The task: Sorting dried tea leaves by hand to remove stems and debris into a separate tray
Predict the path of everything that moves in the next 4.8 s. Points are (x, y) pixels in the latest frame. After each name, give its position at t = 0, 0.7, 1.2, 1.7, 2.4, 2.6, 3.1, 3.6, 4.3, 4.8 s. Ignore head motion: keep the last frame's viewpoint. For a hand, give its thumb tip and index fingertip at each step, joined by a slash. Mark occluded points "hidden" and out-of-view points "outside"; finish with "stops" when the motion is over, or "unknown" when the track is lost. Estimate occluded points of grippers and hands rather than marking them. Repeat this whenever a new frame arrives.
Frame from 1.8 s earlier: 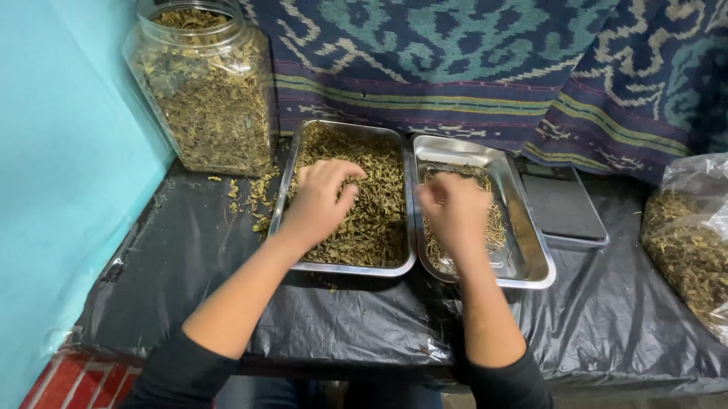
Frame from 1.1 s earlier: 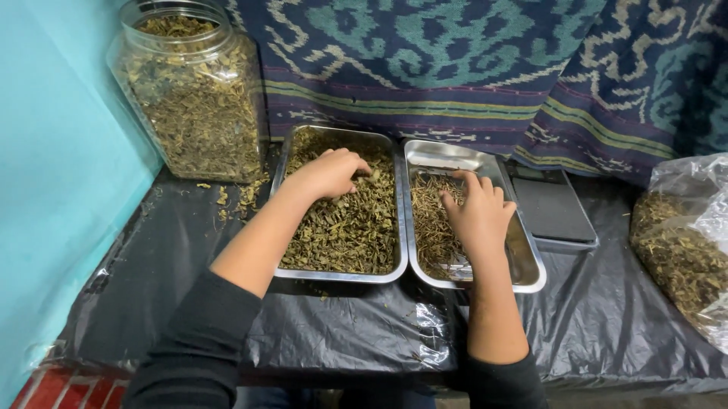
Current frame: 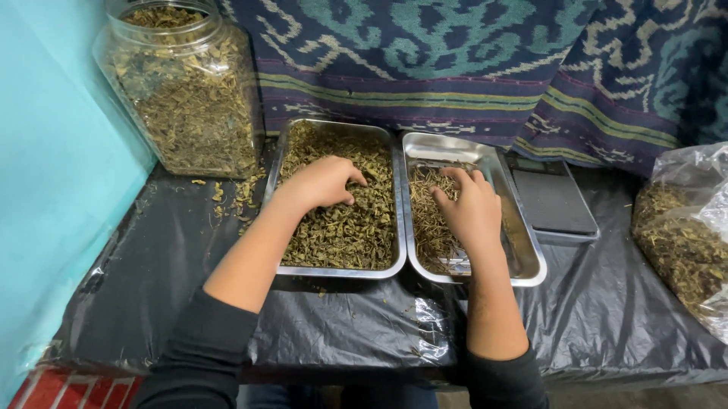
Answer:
small bunch of dried tea leaves: (355, 191) (377, 177) (374, 176) (368, 157) (381, 171) (367, 165) (368, 184) (360, 181) (351, 181) (274, 35)
thin tea stem: hidden hidden hidden hidden (375, 201) (417, 185) hidden hidden hidden hidden
left hand: (351, 202)/(364, 188) (374, 187)/(385, 180) (369, 184)/(377, 181) (372, 165)/(378, 155) (383, 181)/(390, 170) (368, 169)/(375, 156) (368, 194)/(376, 182) (362, 185)/(370, 169) (355, 184)/(364, 169) (267, 37)/(275, 20)
right hand: (434, 191)/(444, 176) (429, 193)/(438, 175) (424, 195)/(436, 175) (421, 196)/(431, 176) (375, 203)/(379, 204) (418, 188)/(416, 194) (376, 200)/(383, 191) (390, 193)/(391, 194) (442, 180)/(454, 193) (431, 186)/(449, 203)

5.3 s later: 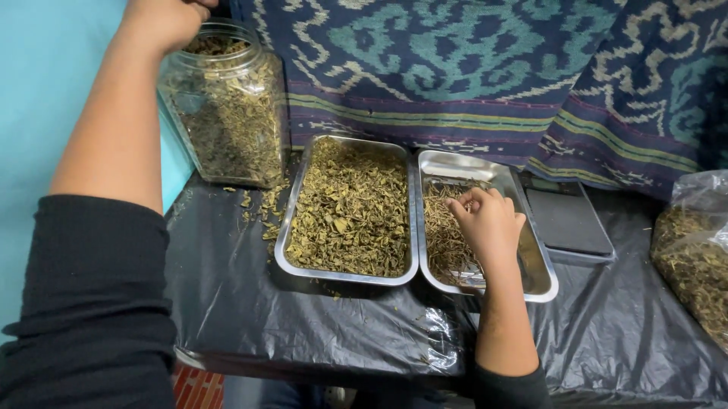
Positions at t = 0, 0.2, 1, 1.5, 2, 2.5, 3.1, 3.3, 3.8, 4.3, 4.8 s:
pinch of dried tea leaves: hidden hidden (346, 222) (259, 80) hidden hidden hidden hidden hidden hidden hidden
thin tea stem: hidden hidden hidden hidden hidden hidden hidden hidden (370, 218) (387, 220) hidden
left hand: (192, 10)/(185, 2) (245, 38)/(216, 49) (340, 229)/(345, 225) (262, 69)/(268, 66) (313, 194)/(319, 179) (343, 205)/(373, 197) (353, 216)/(362, 222) (336, 197)/(342, 201) (369, 212)/(365, 212) (384, 219)/(385, 219) (359, 209)/(356, 207)
right hand: (446, 200)/(458, 214) (443, 202)/(453, 212) (454, 192)/(462, 200) (458, 192)/(463, 197) (443, 196)/(447, 198) (442, 198)/(447, 199) (441, 198)/(444, 201) (442, 198)/(446, 201) (435, 200)/(438, 202) (391, 223)/(393, 220) (453, 206)/(458, 191)

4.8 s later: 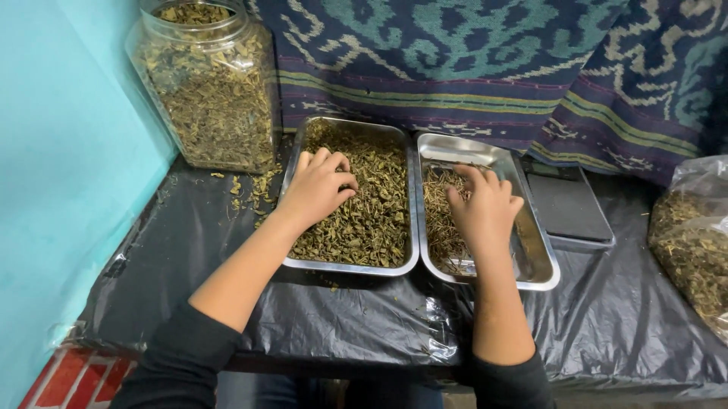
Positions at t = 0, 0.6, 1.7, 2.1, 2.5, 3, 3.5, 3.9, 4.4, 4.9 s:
left hand: (353, 193)/(350, 192) (348, 199)/(346, 200) (363, 205)/(358, 205) (357, 197)/(358, 194) (357, 204)/(352, 203) (373, 205)/(369, 201) (363, 203)/(358, 206) (367, 213)/(364, 209) (368, 199)/(371, 197) (376, 201)/(372, 194)
right hand: (452, 190)/(457, 175) (399, 205)/(397, 198) (388, 208)/(389, 198) (422, 195)/(428, 199) (426, 192)/(434, 197) (396, 207)/(402, 204) (418, 198)/(423, 190) (402, 204)/(407, 197) (396, 204)/(396, 199) (387, 205)/(389, 203)

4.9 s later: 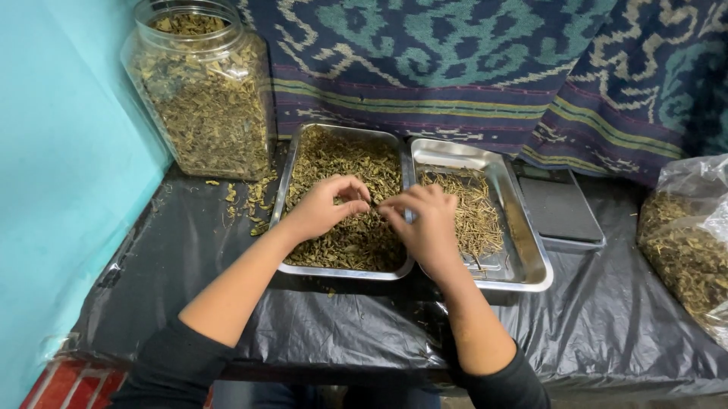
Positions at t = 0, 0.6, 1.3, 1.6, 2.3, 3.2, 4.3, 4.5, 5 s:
left hand: (372, 207)/(368, 200) (357, 217)/(351, 215) (367, 208)/(359, 209) (374, 214)/(365, 213) (370, 213)/(360, 213) (362, 221)/(358, 221) (377, 217)/(369, 212) (378, 220)/(378, 209) (366, 252)/(368, 251)
right hand: (383, 211)/(384, 208) (438, 198)/(444, 179) (394, 206)/(395, 199) (380, 218)/(380, 213) (413, 203)/(414, 199) (454, 193)/(460, 201) (380, 218)/(382, 217) (392, 211)/(396, 213) (442, 202)/(447, 199)

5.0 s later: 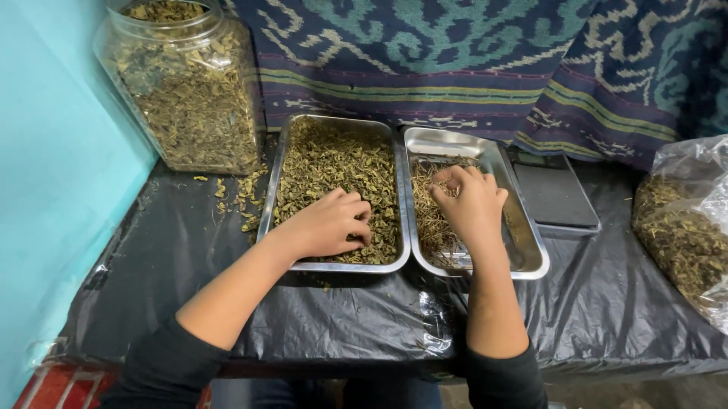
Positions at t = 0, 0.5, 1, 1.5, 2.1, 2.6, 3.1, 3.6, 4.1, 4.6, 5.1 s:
thin tea stem: hidden (372, 227) (392, 198) (415, 195) hidden hidden hidden hidden hidden hidden hidden
left hand: (359, 244)/(361, 243) (369, 226)/(368, 227) (364, 205)/(371, 202) (368, 217)/(377, 205) (366, 234)/(361, 233) (375, 220)/(365, 216) (374, 211)/(367, 209) (367, 237)/(376, 235) (370, 234)/(367, 232) (373, 218)/(365, 211) (359, 228)/(358, 218)
right hand: (434, 191)/(439, 187) (421, 187)/(423, 182) (402, 199)/(401, 198) (412, 197)/(418, 195) (427, 194)/(433, 181) (377, 216)/(379, 215) (389, 210)/(389, 209) (443, 188)/(448, 197) (458, 184)/(465, 185) (377, 220)/(380, 216) (444, 192)/(447, 189)

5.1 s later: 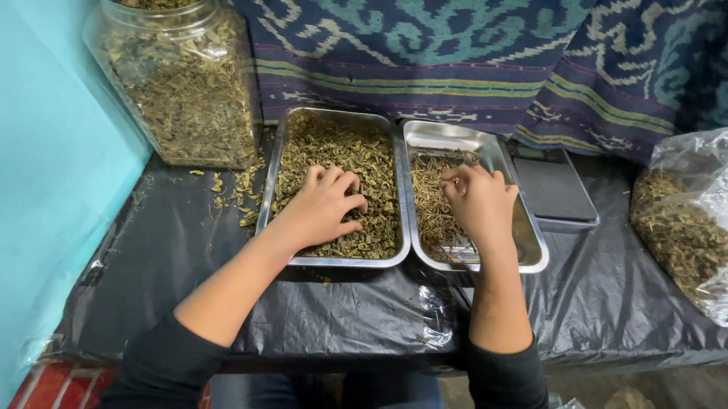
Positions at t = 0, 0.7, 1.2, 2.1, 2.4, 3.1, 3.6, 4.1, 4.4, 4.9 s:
left hand: (358, 223)/(357, 213) (327, 165)/(330, 167) (349, 213)/(352, 211) (361, 216)/(359, 216) (368, 210)/(360, 210) (345, 227)/(353, 228) (350, 228)/(347, 226) (369, 221)/(358, 217) (354, 196)/(352, 194) (360, 228)/(356, 224)
right hand: (444, 186)/(446, 184) (438, 185)/(441, 180) (430, 186)/(434, 179) (413, 193)/(411, 180) (372, 216)/(368, 199) (434, 182)/(442, 170) (415, 189)/(420, 166) (370, 223)/(372, 214) (416, 187)/(429, 187) (430, 179)/(447, 166)

